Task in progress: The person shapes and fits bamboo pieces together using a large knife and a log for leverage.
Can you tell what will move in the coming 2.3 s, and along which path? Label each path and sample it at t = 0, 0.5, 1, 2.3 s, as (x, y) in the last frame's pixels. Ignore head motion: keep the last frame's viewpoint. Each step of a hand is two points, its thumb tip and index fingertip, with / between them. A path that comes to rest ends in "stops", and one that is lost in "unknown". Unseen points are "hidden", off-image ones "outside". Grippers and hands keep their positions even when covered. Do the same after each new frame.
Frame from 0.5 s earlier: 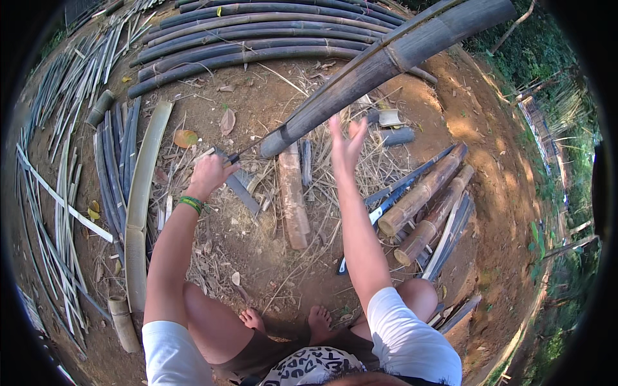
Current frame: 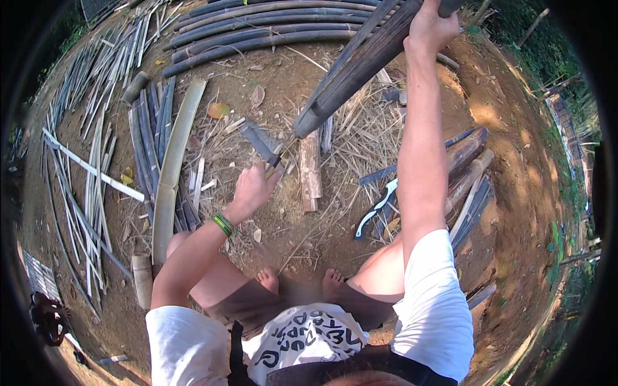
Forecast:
thick dark partly split bamboo pole: (355, 60) (361, 89) (281, 80) (298, 57)
large knife with dark handle: (282, 153) (287, 163) (281, 191) (290, 198)
left hand: (278, 174)/(263, 173) (270, 197)/(257, 200) (309, 226)/(298, 231) unknown
right hand: outside outside/(403, 1) outside (291, 226)/(300, 228)

